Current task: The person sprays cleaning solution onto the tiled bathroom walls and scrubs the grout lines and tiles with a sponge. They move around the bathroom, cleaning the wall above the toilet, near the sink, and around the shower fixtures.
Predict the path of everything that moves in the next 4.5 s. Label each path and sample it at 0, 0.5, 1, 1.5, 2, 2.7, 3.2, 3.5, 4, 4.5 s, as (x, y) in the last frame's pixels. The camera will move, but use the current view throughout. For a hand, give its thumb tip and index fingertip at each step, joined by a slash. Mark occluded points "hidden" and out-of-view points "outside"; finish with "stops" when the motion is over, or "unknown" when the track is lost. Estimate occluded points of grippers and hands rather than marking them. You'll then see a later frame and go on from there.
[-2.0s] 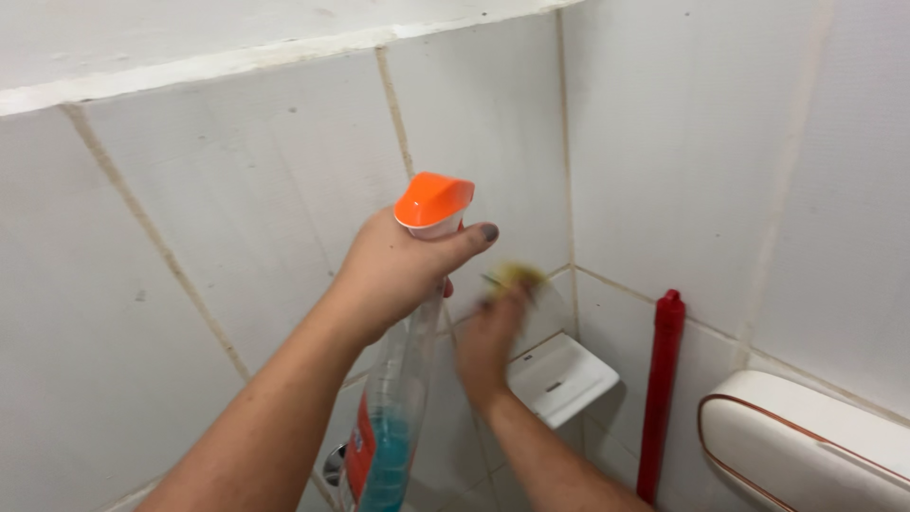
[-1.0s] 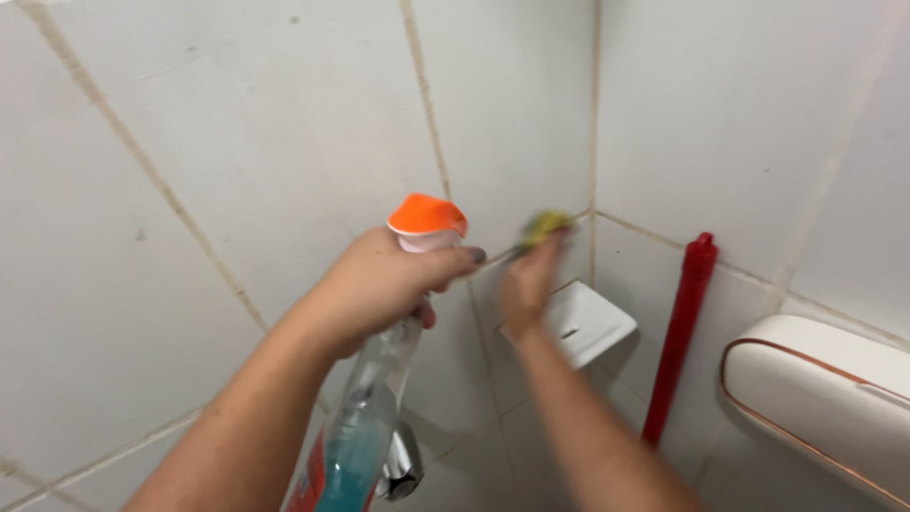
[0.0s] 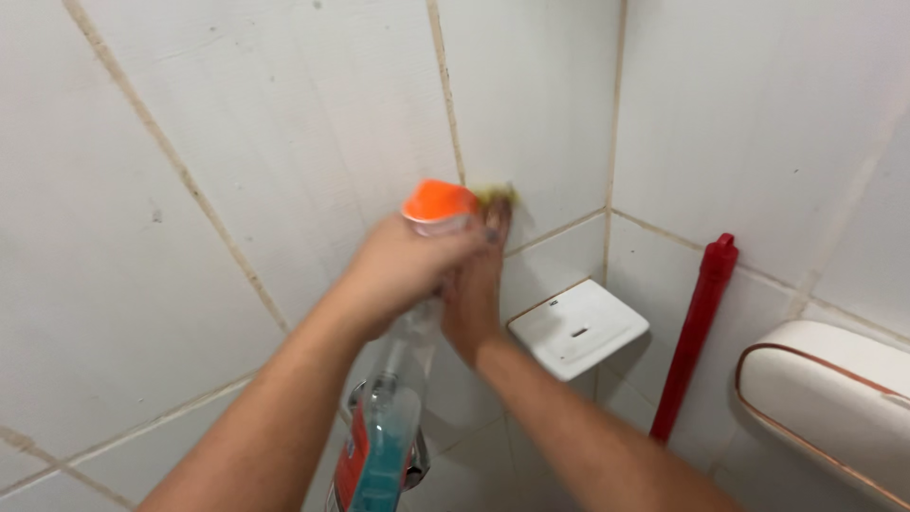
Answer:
clear spray bottle with orange trigger head: (402, 358) (213, 334) (133, 303) (96, 315) outside outside outside outside outside (55, 38)
yellow and green sponge: (493, 199) (370, 281) (287, 123) (212, 34) outside outside outside outside outside outside
left hand: (489, 229)/(481, 241) (253, 162)/(242, 179) (170, 146)/(174, 161) (133, 138)/(132, 151) outside outside outside outside outside outside
right hand: (467, 237)/(507, 195) (385, 307)/(363, 281) (303, 201)/(275, 158) (233, 152)/(203, 62) outside outside outside outside outside outside

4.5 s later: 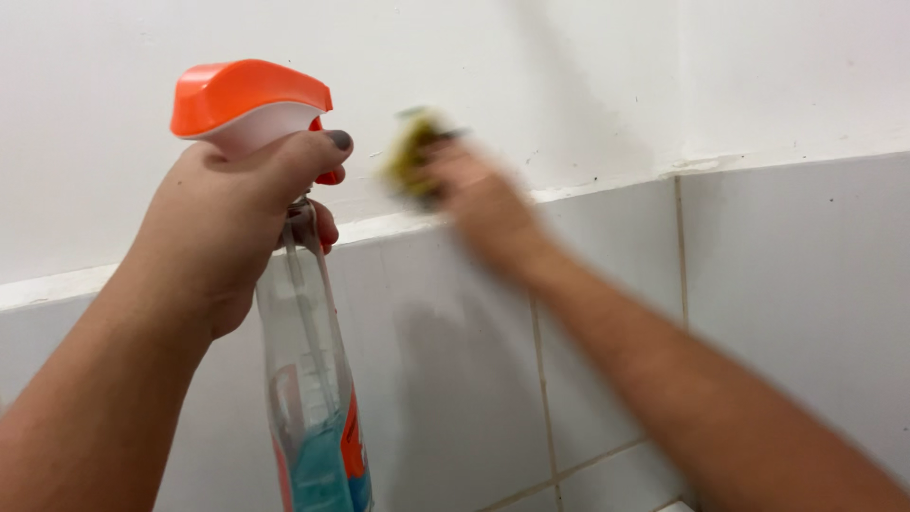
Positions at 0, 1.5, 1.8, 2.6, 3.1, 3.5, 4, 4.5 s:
clear spray bottle with orange trigger head: (300, 313) (129, 303) outside outside outside outside outside outside
yellow and green sponge: (417, 156) (534, 4) outside hidden hidden outside outside outside
left hand: (338, 143)/(334, 145) (163, 95)/(167, 122) outside outside outside outside outside outside
right hand: (454, 184)/(432, 186) (525, 39)/(522, 21) outside outside outside (6, 21)/outside outside (326, 19)/outside

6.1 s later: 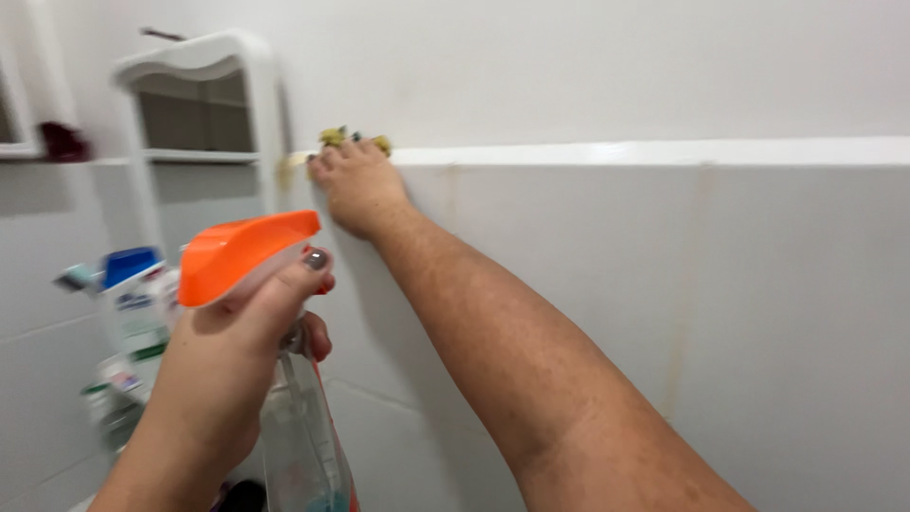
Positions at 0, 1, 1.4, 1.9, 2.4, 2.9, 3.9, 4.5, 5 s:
clear spray bottle with orange trigger head: (296, 405) (878, 480) outside outside outside outside outside outside outside
yellow and green sponge: (353, 142) outside outside hidden outside hidden outside hidden outside
left hand: (311, 264)/(317, 252) outside outside outside outside outside unknown
right hand: (338, 182)/(321, 157) outside outside unknown

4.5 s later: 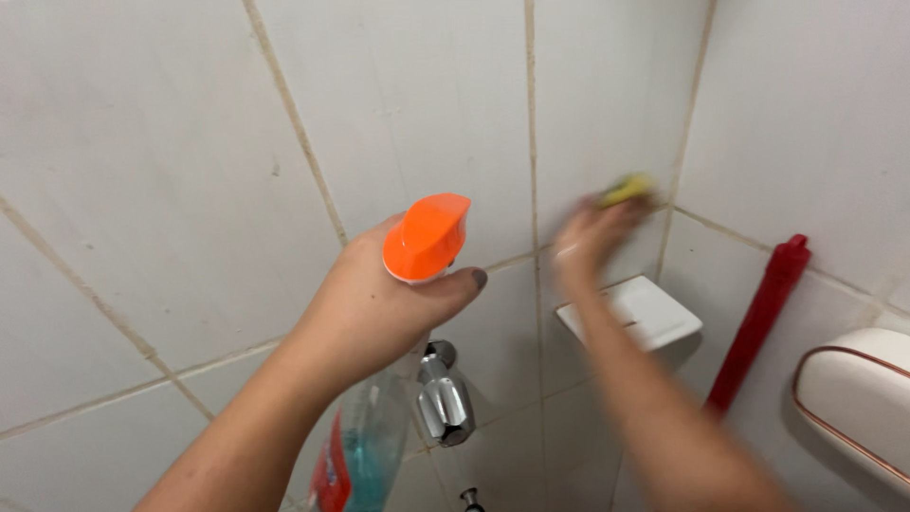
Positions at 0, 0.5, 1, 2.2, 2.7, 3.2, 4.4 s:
clear spray bottle with orange trigger head: (390, 378) (403, 391) (394, 428) (417, 450) (416, 437) (397, 420) (405, 451)
yellow and green sponge: (626, 192) (550, 269) (567, 271) (599, 256) (576, 257) (501, 303) (574, 252)
left hand: (478, 276)/(442, 269) (489, 295)/(463, 292) (473, 338)/(453, 328) (487, 369)/(475, 359) (486, 351)/(471, 342) (463, 328)/(447, 330) (456, 360)/(437, 356)
right hand: (598, 200)/(643, 192) (559, 260)/(600, 259) (571, 266)/(588, 269) (611, 239)/(599, 239) (558, 255)/(583, 247) (531, 279)/(536, 273) (570, 255)/(592, 236)

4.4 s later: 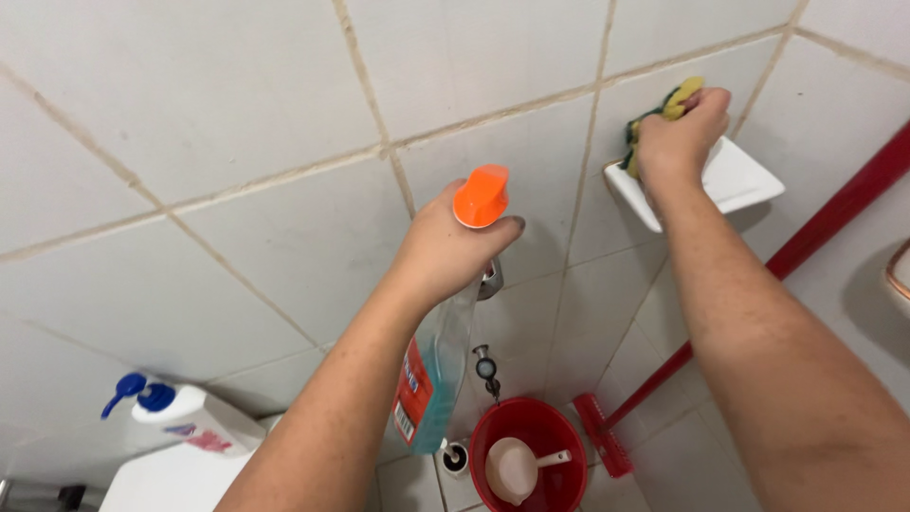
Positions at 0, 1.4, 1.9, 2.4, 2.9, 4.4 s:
clear spray bottle with orange trigger head: (448, 316) (441, 338) (444, 336) (439, 337) (439, 331) outside
yellow and green sponge: (663, 117) (554, 100) (534, 172) (515, 194) (465, 36) (324, 124)
left hand: (517, 224)/(491, 219) (496, 237)/(475, 237) (504, 236)/(487, 229) (497, 233)/(478, 229) (487, 234)/(473, 234) outside
right hand: (656, 120)/(693, 96) (560, 115)/(575, 96) (522, 194)/(521, 183) (476, 209)/(479, 197) (475, 46)/(481, 10) (349, 167)/(308, 164)

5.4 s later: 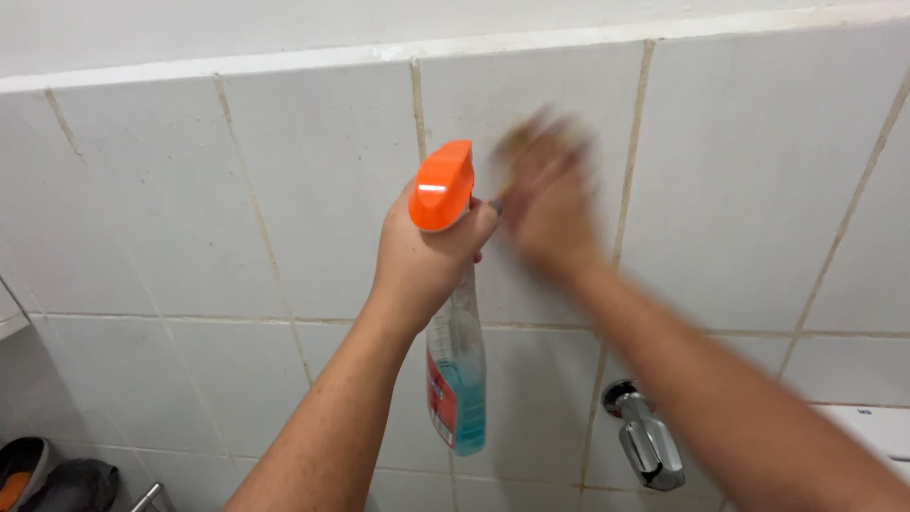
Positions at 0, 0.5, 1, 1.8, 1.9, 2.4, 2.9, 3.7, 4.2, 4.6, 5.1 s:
clear spray bottle with orange trigger head: (454, 304) (438, 342) (465, 417) (518, 442) (520, 437) (450, 346) (382, 312) (374, 310) (346, 301) (334, 321) (354, 265)
yellow and green sponge: (529, 142) (663, 67) (744, 249) (715, 343) (627, 330) (615, 146) (621, 83) (521, 132) (551, 82) (605, 283) (465, 57)
left hand: (492, 206)/(473, 207) (493, 263)/(477, 258) (546, 357)/(535, 333) (599, 399)/(592, 381) (599, 393)/(594, 371) (490, 276)/(474, 265) (427, 237)/(412, 227) (436, 235)/(417, 216) (398, 222)/(384, 215) (383, 223)/(375, 212) (400, 163)/(387, 153)
right hand: (512, 191)/(518, 140) (605, 119)/(637, 52) (721, 282)/(712, 247) (738, 393)/(676, 369) (666, 382)/(621, 365) (596, 207)/(590, 169) (575, 139)/(590, 74) (495, 174)/(517, 118) (510, 140)/(527, 77) (600, 302)/(590, 268) (481, 85)/(482, 66)

